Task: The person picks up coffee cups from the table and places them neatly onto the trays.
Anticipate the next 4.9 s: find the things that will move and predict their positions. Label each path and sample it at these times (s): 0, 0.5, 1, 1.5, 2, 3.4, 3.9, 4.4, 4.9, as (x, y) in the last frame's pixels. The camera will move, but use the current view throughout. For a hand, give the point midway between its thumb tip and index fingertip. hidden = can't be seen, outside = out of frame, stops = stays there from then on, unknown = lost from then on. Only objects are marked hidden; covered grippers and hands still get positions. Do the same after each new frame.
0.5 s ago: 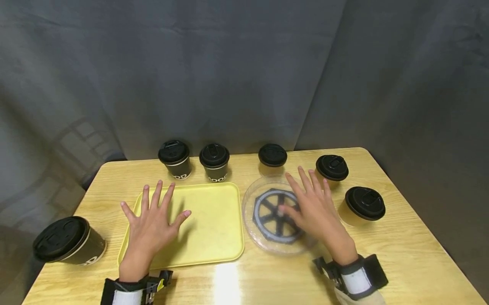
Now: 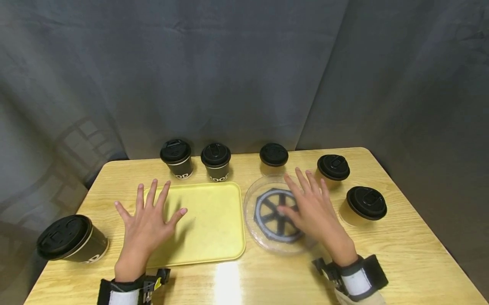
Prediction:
left hand: (178, 195) (172, 194) (168, 194) (164, 194) (164, 194) (144, 193) (133, 193) (125, 197) (112, 201)

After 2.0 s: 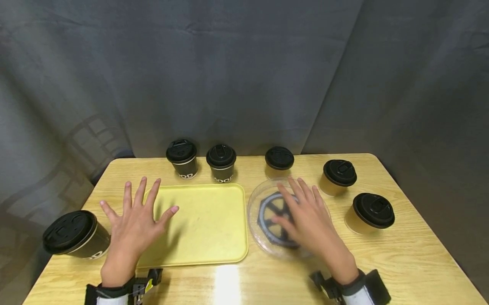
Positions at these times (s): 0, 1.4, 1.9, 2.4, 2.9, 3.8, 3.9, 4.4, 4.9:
left hand: (168, 193) (149, 192) (138, 191) (130, 194) (117, 198) (105, 200) (104, 200) (107, 201) (101, 206)

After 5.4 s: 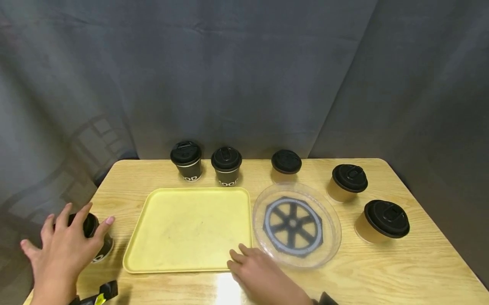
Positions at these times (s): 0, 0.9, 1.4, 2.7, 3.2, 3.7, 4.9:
black lidded coffee cup: (82, 236) (81, 237) (82, 236) (86, 232) (108, 210) (128, 203) (161, 199)
left hand: (96, 212) (96, 214) (95, 215) (97, 215) (118, 197) (138, 192) (173, 187)

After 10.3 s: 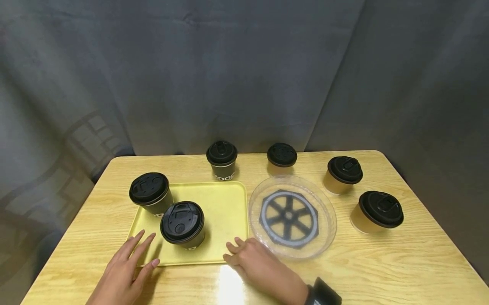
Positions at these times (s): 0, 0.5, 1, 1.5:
right hand: (227, 263) (227, 264) (227, 260) (222, 176)

